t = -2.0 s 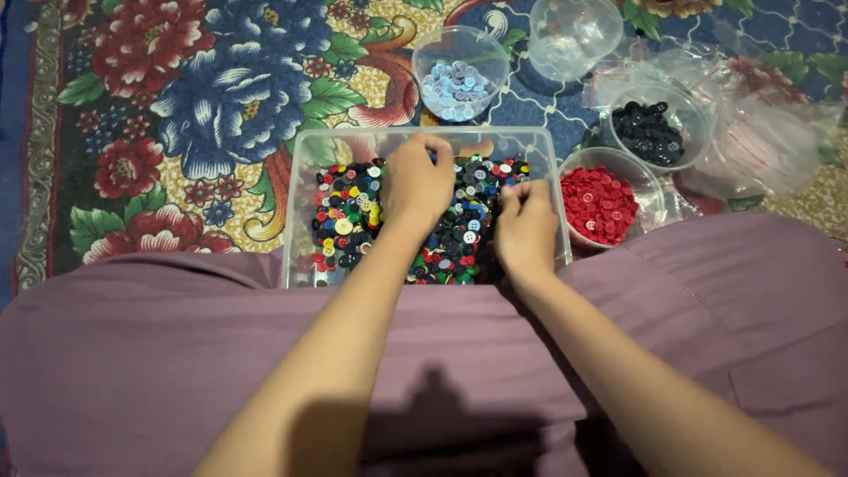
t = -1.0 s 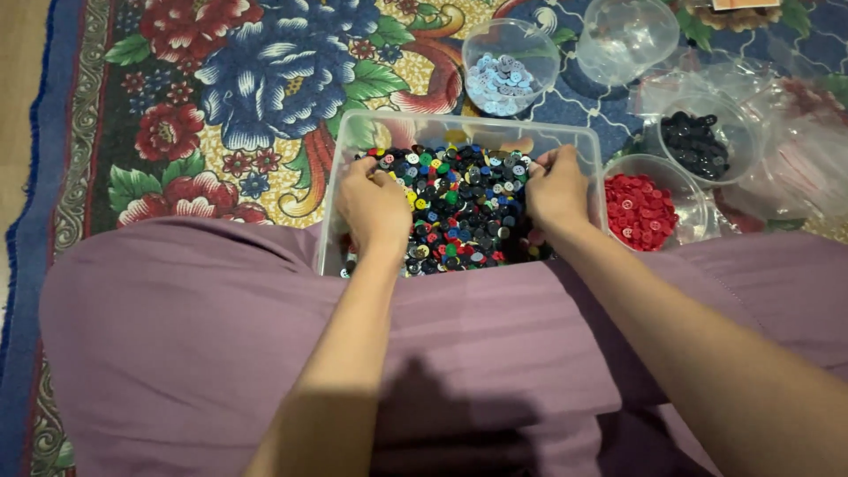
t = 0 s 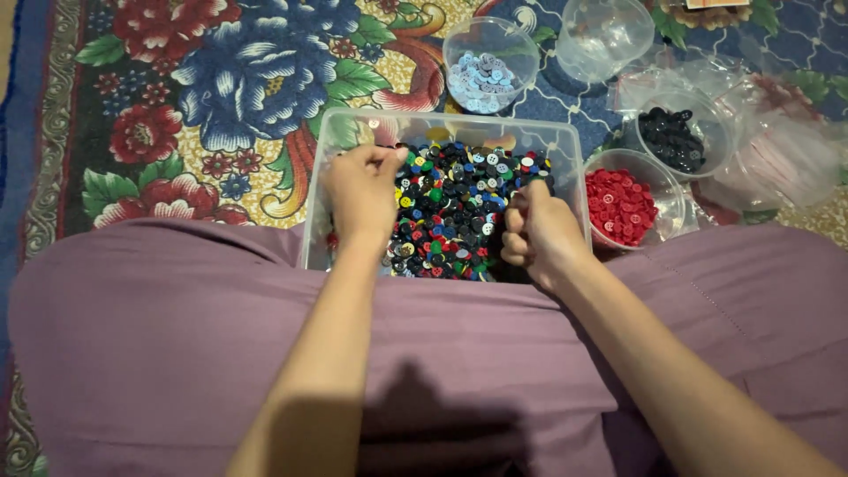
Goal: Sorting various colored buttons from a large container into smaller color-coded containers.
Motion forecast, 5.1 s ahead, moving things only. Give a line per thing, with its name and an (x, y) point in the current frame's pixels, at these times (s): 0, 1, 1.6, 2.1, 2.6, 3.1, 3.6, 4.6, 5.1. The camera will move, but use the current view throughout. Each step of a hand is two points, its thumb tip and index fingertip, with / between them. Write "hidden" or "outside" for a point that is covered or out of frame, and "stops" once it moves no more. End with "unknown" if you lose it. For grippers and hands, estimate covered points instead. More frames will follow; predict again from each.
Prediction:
left hand: (401, 155)/(399, 163) (354, 161)/(365, 164) (368, 144)/(387, 167) (380, 156)/(392, 168) (381, 174)/(386, 179) (364, 147)/(387, 167) (391, 154)/(398, 167) (384, 175)/(395, 167) (381, 182)/(388, 177)
right hand: (523, 181)/(522, 203) (468, 182)/(463, 200) (414, 175)/(399, 175) (400, 170)/(389, 165) (414, 170)/(412, 161) (433, 175)/(432, 167) (420, 168)/(409, 163) (430, 153)/(436, 160) (617, 150)/(621, 153)

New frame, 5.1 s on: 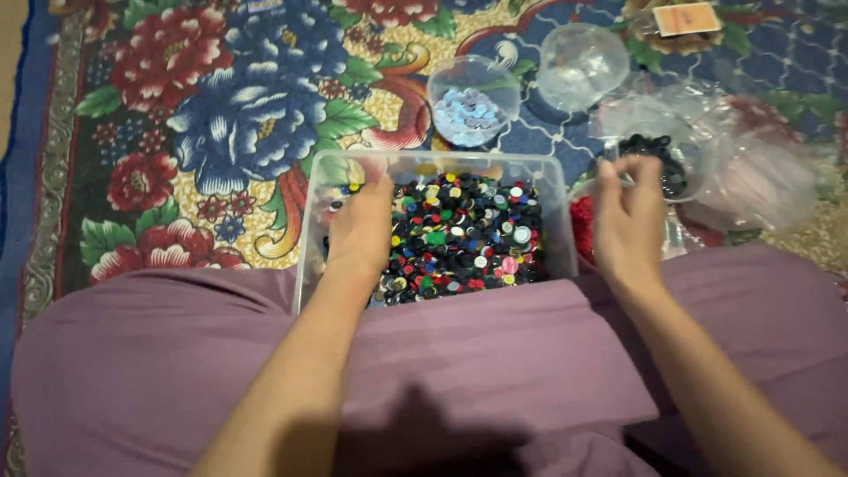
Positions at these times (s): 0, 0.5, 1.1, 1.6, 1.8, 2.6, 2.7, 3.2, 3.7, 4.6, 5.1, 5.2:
left hand: (379, 207)/(386, 201) (377, 203)/(385, 200) (380, 205)/(376, 204) (556, 146)/(558, 171) (616, 171)/(629, 196) (631, 141)/(629, 151) (599, 191)/(612, 138) (401, 240)/(346, 240) (397, 203)/(401, 193) (435, 231)/(437, 226) (441, 250)/(442, 238) (439, 249)/(440, 239)
right hand: (609, 171)/(613, 173) (615, 194)/(623, 200) (603, 189)/(607, 193) (678, 186)/(682, 167) (705, 182)/(693, 166) (680, 184)/(631, 197) (684, 180)/(649, 196) (480, 249)/(502, 258) (506, 193)/(494, 200) (463, 236)/(463, 223) (494, 219)/(499, 220) (503, 216)/(511, 209)

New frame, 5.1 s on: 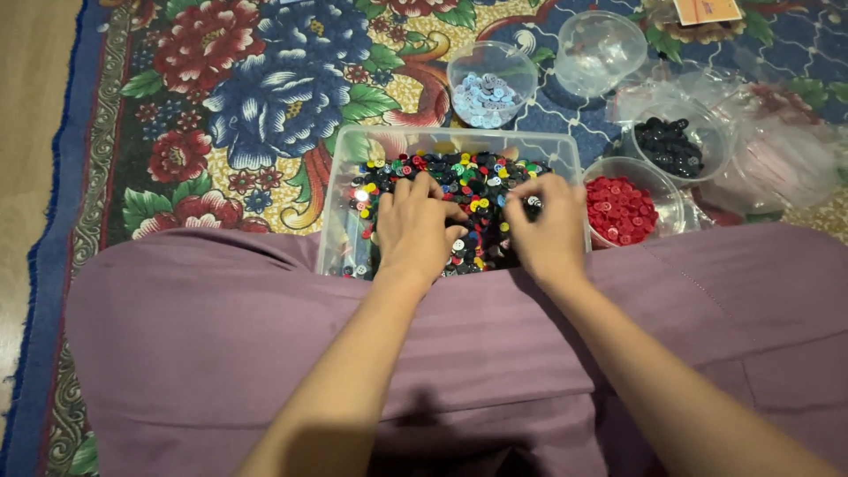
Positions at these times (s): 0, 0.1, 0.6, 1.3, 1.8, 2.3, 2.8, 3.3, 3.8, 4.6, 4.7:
small bunch of red buttons: hidden (519, 195) (540, 213) hidden hidden (536, 199) (520, 206) hidden hidden hidden hidden
left hand: (459, 233)/(461, 221) (458, 232)/(459, 223) (455, 189)/(459, 181) (448, 219)/(460, 210) (454, 218)/(450, 220) (454, 216)/(459, 214) (457, 217)/(450, 213) (447, 208)/(442, 214) (447, 210)/(443, 197) (453, 205)/(456, 198) (450, 213)/(453, 211)
right hand: (511, 202)/(516, 203) (520, 200)/(528, 194) (558, 185)/(539, 183) (481, 244)/(476, 227) (488, 229)/(485, 224) (542, 191)/(550, 209) (518, 181)/(508, 193) (482, 224)/(479, 208) (470, 234)/(465, 223) (498, 194)/(498, 209) (489, 214)/(487, 207)

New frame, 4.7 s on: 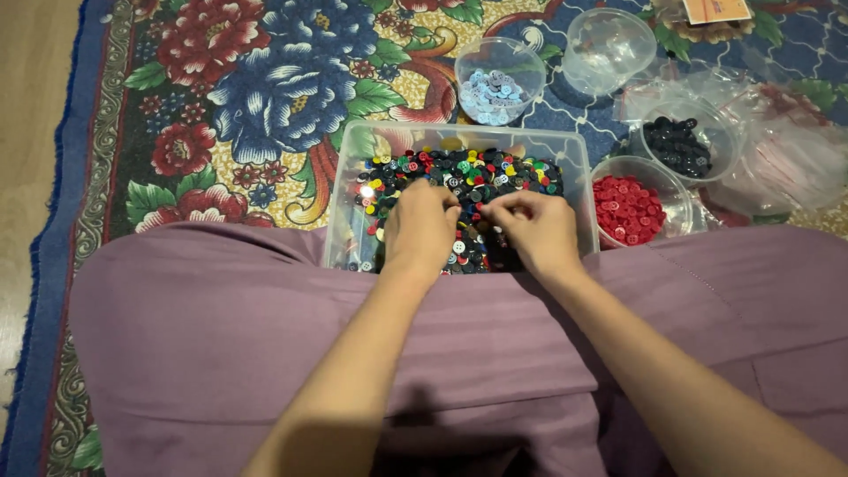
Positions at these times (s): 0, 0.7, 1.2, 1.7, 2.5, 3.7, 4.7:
left hand: (454, 214)/(457, 212) (458, 205)/(455, 208) (450, 192)/(450, 200) (428, 159)/(450, 172) (460, 171)/(458, 186) (470, 219)/(469, 220) (476, 180)/(462, 185)
right hand: (493, 215)/(491, 208) (523, 186)/(512, 205) (551, 169)/(563, 207) (540, 178)/(517, 208) (494, 226)/(491, 216) (531, 181)/(514, 195) (513, 189)/(513, 201)

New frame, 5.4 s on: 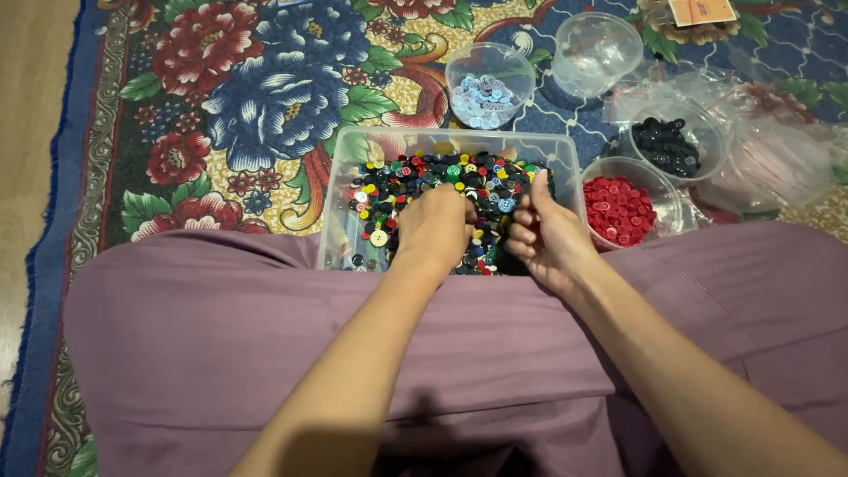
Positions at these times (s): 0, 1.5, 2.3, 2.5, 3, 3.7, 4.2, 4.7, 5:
left hand: (466, 231)/(471, 227) (460, 225)/(458, 214) (453, 211)/(451, 214) (470, 212)/(472, 204) (472, 205)/(470, 207) (479, 220)/(473, 209) (464, 222)/(461, 210) (460, 224)/(454, 223) (453, 230)/(445, 228)
right hand: (545, 169)/(526, 200) (483, 230)/(481, 221) (519, 188)/(512, 196) (537, 189)/(537, 209) (520, 187)/(519, 192) (502, 209)/(497, 202) (492, 215)/(488, 200) (492, 219)/(490, 218) (529, 193)/(538, 204)

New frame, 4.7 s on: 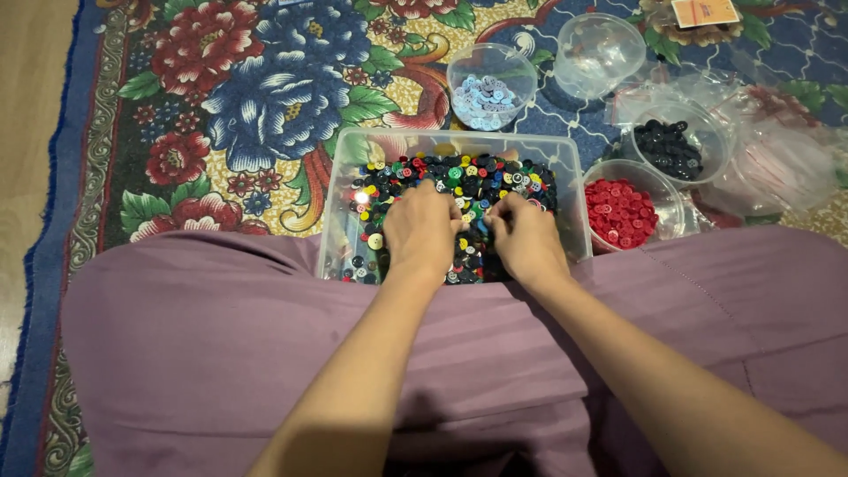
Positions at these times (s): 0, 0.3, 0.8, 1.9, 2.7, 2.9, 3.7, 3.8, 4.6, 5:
left hand: (460, 226)/(454, 226) (453, 232)/(445, 230) (443, 216)/(439, 224) (448, 267)/(454, 267) (458, 260)/(460, 263) (456, 242)/(460, 247) (388, 179)/(418, 187) (403, 196)/(426, 192) (431, 230)/(438, 229) (461, 274)/(470, 269)
right hand: (493, 221)/(491, 221) (530, 196)/(540, 207) (551, 184)/(554, 203) (493, 251)/(487, 245) (497, 230)/(489, 237) (489, 268)/(483, 264) (487, 264)/(479, 261) (491, 255)/(485, 251) (494, 231)/(490, 233) (486, 267)/(473, 242)

